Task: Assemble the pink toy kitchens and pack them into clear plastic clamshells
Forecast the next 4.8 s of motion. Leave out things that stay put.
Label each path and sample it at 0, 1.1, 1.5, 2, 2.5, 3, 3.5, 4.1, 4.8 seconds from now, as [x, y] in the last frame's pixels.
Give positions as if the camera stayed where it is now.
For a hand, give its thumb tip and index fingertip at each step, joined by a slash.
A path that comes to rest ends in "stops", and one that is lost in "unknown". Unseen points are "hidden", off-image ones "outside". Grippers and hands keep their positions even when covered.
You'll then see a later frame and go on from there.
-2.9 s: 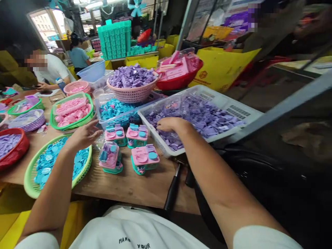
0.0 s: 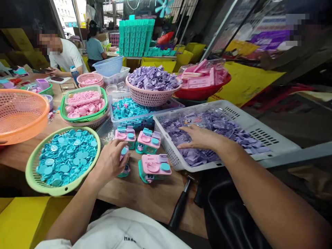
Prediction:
pink and teal toy kitchen: [155, 168] [155, 168] [158, 166] [164, 184] [168, 187] [170, 189] [170, 189] [170, 190] [169, 173]
clear plastic cover: [189, 142] [168, 135] [190, 158] [171, 180] [171, 186] [172, 189] [171, 189] [170, 188] [171, 174]
left hand: [130, 152]/[130, 145] [166, 140]/[152, 123] [157, 176]/[153, 153] [162, 207]/[157, 159] [168, 210]/[165, 168] [168, 209]/[165, 171] [168, 212]/[165, 170] [166, 209]/[165, 170] [165, 183]/[159, 156]
right hand: [178, 145]/[177, 130] [166, 139]/[188, 120] [170, 166]/[196, 141] [164, 195]/[171, 159] [161, 200]/[163, 166] [163, 200]/[160, 171] [159, 199]/[158, 172] [160, 198]/[156, 172] [188, 144]/[188, 147]

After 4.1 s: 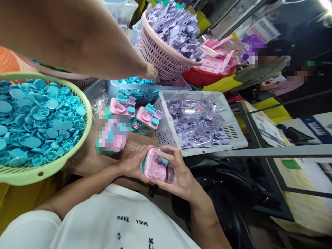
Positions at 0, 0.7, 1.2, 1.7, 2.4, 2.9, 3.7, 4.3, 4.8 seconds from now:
pink and teal toy kitchen: [157, 166] [160, 152] [157, 154] stops
pink and teal toy kitchen: [122, 109] [122, 109] [122, 109] [122, 109] [122, 114] [121, 119] [127, 130] stops
clear plastic cover: [161, 167] [162, 152] stops
clear plastic cover: hidden [191, 130] [162, 149] [133, 133] [173, 141] [170, 132] [127, 130] stops
left hand: [152, 183]/[157, 149] [160, 163]/[160, 137] [175, 149]/[155, 127] [146, 128]/[139, 124] [123, 117]/[117, 115] [123, 125]/[110, 111] [132, 146]/[123, 115] [134, 147]/[125, 117] [134, 146]/[126, 118]
right hand: [152, 176]/[156, 153] [186, 126]/[184, 130] [146, 178]/[169, 132] [119, 156]/[136, 113] [163, 155]/[183, 119] [161, 147]/[178, 112] [122, 143]/[118, 118] [123, 142]/[116, 118] [124, 143]/[115, 119]

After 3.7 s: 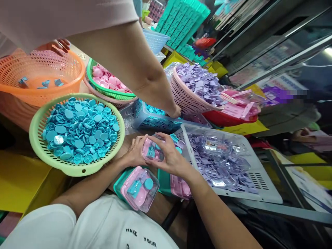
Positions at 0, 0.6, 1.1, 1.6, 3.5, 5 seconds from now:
pink and teal toy kitchen: [153, 150] [153, 151] [152, 150] [151, 150] [139, 124] [139, 124]
pink and teal toy kitchen: [177, 143] [177, 143] [177, 143] [177, 143] [177, 143] [170, 157]
clear plastic cover: [156, 149] [154, 148] [153, 148] [153, 148] [142, 121] [142, 121]
right hand: [148, 161]/[148, 138] [149, 160]/[147, 137] [150, 161]/[145, 138] [152, 158]/[138, 137] [202, 158]/[195, 153] unknown

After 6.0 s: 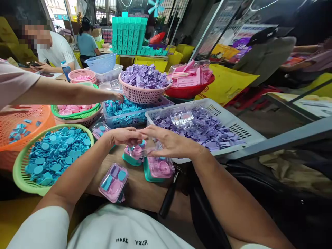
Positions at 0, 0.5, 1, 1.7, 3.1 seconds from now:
clear plastic cover: [147, 144] [147, 139] [149, 137] [135, 146] [134, 146]
left hand: [149, 137]/[144, 140] [142, 124]/[145, 128] [138, 162]/[137, 135] [143, 164]/[138, 139] [141, 163]/[136, 138]
right hand: [147, 154]/[136, 133] [143, 156]/[136, 122] [148, 153]/[142, 125] [134, 158]/[128, 134] [134, 158]/[127, 135]

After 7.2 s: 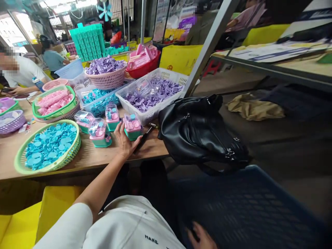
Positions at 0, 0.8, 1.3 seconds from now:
pink and teal toy kitchen: [133, 127] [161, 142] [259, 231]
clear plastic cover: [132, 122] [164, 139] outside
large blue plastic crate: [249, 214] outside outside
left hand: [143, 135]/[126, 121] [158, 162]/[146, 120] outside
right hand: [190, 226]/[189, 223] [168, 161]/[180, 120] [269, 240]/[252, 236]

